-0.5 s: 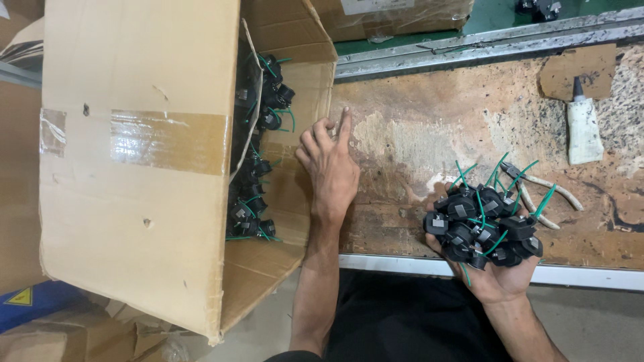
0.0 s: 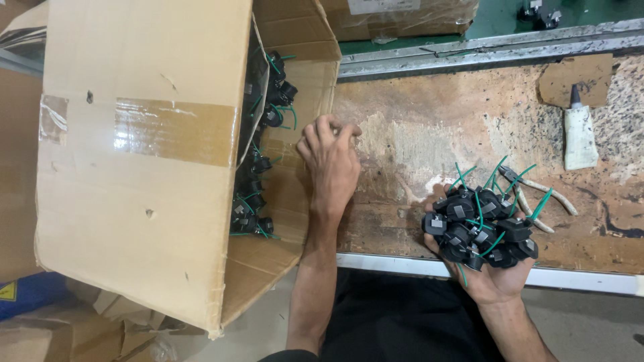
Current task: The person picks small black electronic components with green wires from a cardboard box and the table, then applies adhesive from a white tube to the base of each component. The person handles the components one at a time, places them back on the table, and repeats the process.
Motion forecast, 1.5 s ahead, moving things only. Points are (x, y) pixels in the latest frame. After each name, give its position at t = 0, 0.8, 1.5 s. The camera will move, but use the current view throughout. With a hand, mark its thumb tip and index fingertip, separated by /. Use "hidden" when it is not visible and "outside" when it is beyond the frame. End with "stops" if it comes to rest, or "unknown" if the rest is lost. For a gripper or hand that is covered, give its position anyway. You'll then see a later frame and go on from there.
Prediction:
bunch of black components with green wires: (478, 228) (475, 229) (597, 242)
left hand: (353, 146)/(356, 131) (371, 179)/(361, 175) (353, 300)/(341, 292)
right hand: (527, 207)/(454, 187) (519, 216)/(454, 193) outside/(627, 213)

